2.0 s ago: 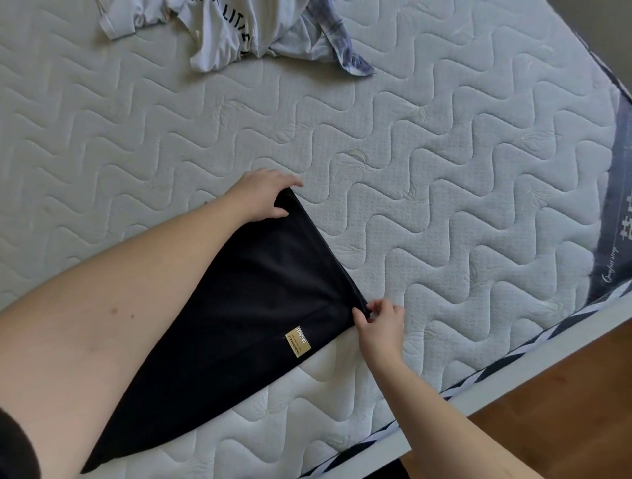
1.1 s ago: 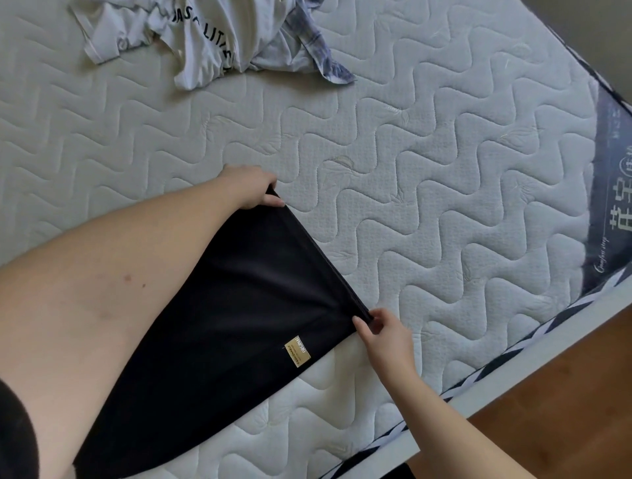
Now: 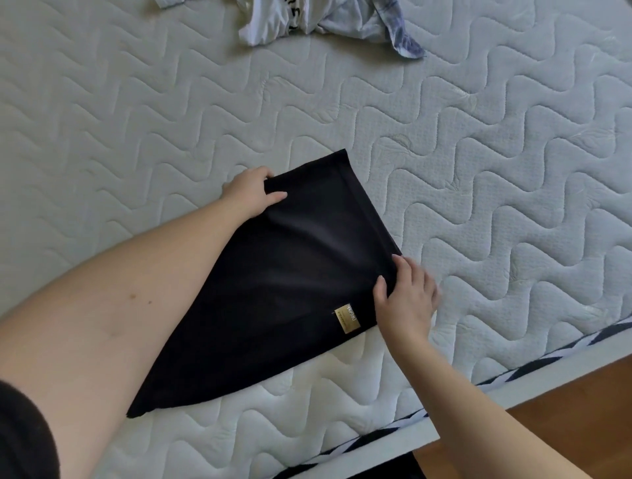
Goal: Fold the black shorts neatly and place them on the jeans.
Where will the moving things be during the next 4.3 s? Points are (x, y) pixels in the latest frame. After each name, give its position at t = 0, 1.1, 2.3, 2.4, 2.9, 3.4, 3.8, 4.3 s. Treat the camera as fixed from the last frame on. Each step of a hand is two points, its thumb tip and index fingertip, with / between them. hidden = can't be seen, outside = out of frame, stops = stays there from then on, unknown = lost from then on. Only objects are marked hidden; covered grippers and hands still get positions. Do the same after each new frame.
black shorts: (276, 286) (270, 274) (266, 301) (265, 305) (248, 309) (246, 309) (247, 310) (252, 307)
left hand: (286, 193)/(272, 179) (161, 286)/(155, 285) (239, 234)/(252, 218) (241, 249)/(251, 232) (270, 308)/(283, 284) (291, 310)/(301, 279) (312, 320)/(308, 283) (303, 303)/(312, 274)
right hand: (382, 277)/(397, 255) (213, 310)/(213, 275) (296, 203)/(291, 196) (314, 218)/(303, 208) (373, 264)/(351, 234) (387, 265)/(368, 242) (372, 238)/(386, 235) (366, 234)/(381, 246)

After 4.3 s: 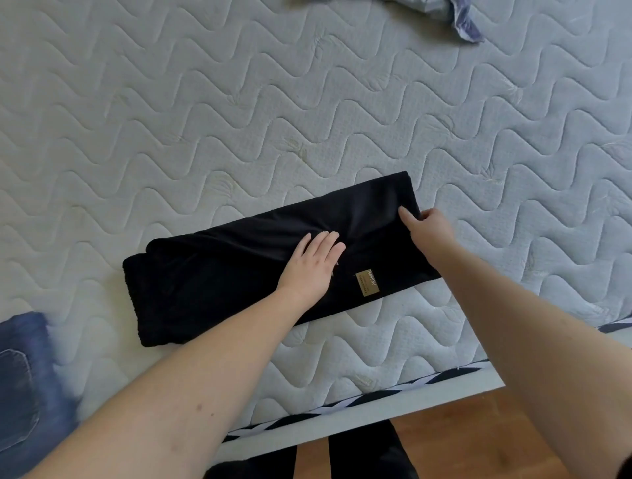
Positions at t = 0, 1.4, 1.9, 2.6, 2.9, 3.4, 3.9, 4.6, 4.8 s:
black shorts: (276, 260) (216, 278) (218, 283) (212, 284) (197, 258) (203, 246) (219, 278) (217, 269) (221, 270)
left hand: (328, 262)/(340, 237) (93, 294)/(145, 284) (158, 283)/(151, 278) (152, 279)/(154, 277) (126, 268)/(126, 247) (130, 286)/(132, 260) (159, 336)/(163, 311) (137, 335)/(150, 311) (163, 348)/(165, 322)
right hand: (400, 205)/(410, 220) (138, 291)/(146, 277) (243, 261)/(233, 255) (247, 252)/(263, 239) (244, 236)/(239, 219) (288, 252)/(259, 243) (288, 316)/(276, 310) (226, 313)/(227, 309) (228, 327)/(233, 322)

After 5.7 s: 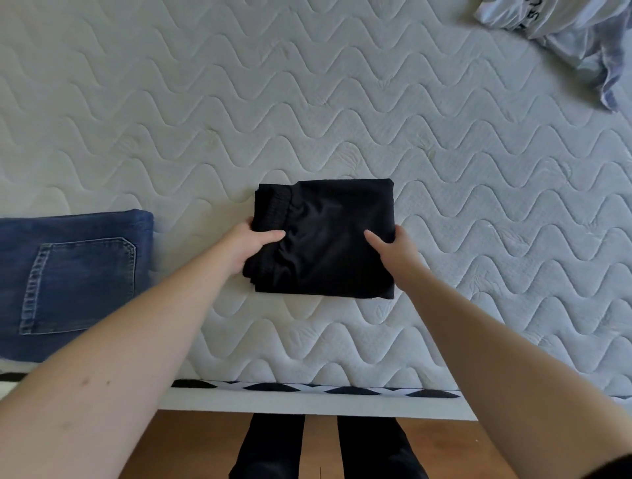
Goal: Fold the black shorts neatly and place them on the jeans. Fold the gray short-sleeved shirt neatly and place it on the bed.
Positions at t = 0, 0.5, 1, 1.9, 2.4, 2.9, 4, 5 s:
black shorts: (323, 239) (289, 250) (111, 285) (64, 279) (51, 277) stops
left hand: (286, 233)/(277, 222) (237, 247)/(229, 227) (21, 271)/(19, 248) outside (1, 283)/outside (102, 289)/(87, 261) outside unknown
right hand: (366, 229)/(380, 229) (348, 237)/(358, 220) (188, 261)/(193, 239) (122, 307)/(139, 307) (126, 268)/(138, 243) (117, 271)/(117, 234) (141, 439)/(156, 346) unknown

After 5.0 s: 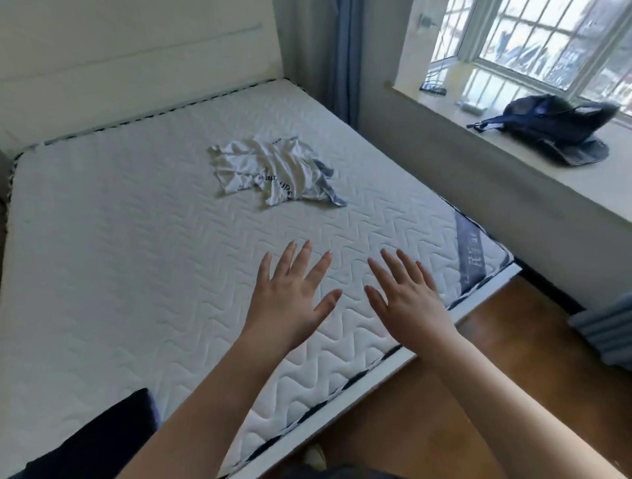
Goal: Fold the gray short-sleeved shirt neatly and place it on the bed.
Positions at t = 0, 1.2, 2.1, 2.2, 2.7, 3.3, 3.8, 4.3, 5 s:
left hand: (338, 288)/(328, 245) (629, 231)/(619, 203) outside outside (626, 123)/(607, 109) (568, 99)/(546, 92) (524, 82)/(502, 77) (457, 79)/(436, 79) (391, 93)/(374, 93)
right hand: (368, 284)/(370, 252) outside outside outside outside (580, 95)/(563, 93) (527, 75)/(509, 75) (456, 71)/(440, 72) (383, 77)/(367, 75)

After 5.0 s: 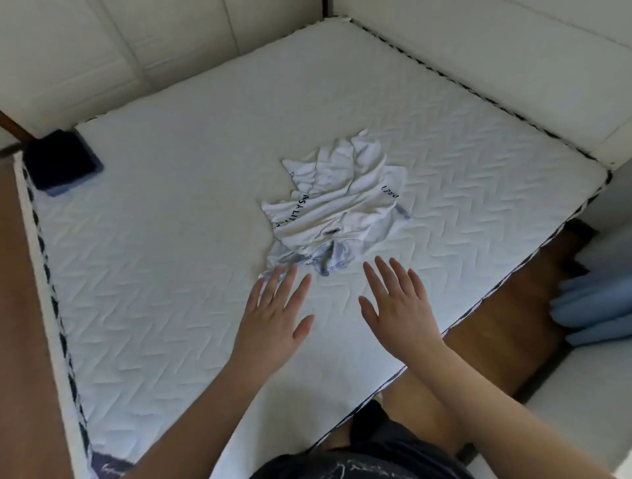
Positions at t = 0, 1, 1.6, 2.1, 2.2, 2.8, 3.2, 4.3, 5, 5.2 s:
gray shirt with plaid collar: (326, 255) (326, 255) (318, 261) (334, 254) (336, 255) (339, 219) (287, 235) (106, 444) outside outside
left hand: (309, 314)/(304, 276) (296, 280)/(291, 258) (278, 290)/(283, 282) (303, 266)/(307, 265) (306, 257)/(311, 257) (292, 165)/(293, 185) (181, 112)/(197, 126) outside unknown
right hand: (361, 295)/(369, 260) (324, 262)/(331, 243) (340, 259)/(337, 263) (355, 259)/(354, 267) (356, 254)/(355, 262) (388, 174)/(392, 186) (335, 181)/(337, 199) outside/(66, 281) unknown

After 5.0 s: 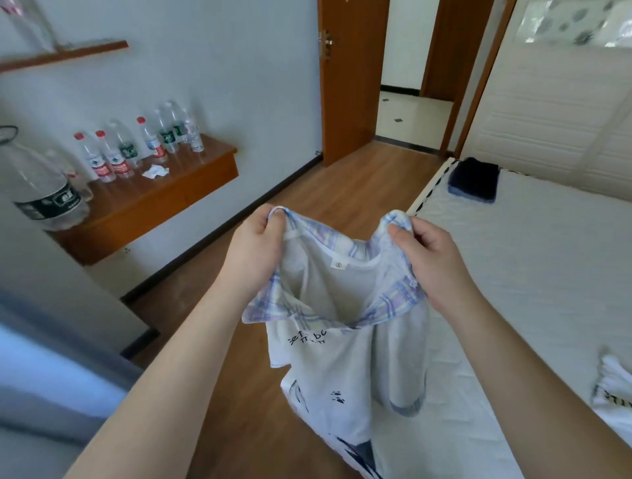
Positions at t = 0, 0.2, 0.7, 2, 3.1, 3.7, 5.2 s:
gray shirt with plaid collar: (341, 341) (289, 321) (269, 250) (226, 168) (321, 113) (367, 120) (461, 127)
left hand: (276, 205)/(287, 226) (238, 197)/(252, 215) (229, 161)/(238, 169) (233, 124)/(234, 131) (341, 93)/(344, 81) (396, 100)/(401, 100) (489, 109)/(499, 110)
right hand: (391, 226)/(402, 247) (337, 218)/(354, 238) (308, 172)/(322, 190) (263, 139)/(270, 156) (349, 88)/(343, 87) (403, 99)/(400, 100) (482, 128)/(490, 131)

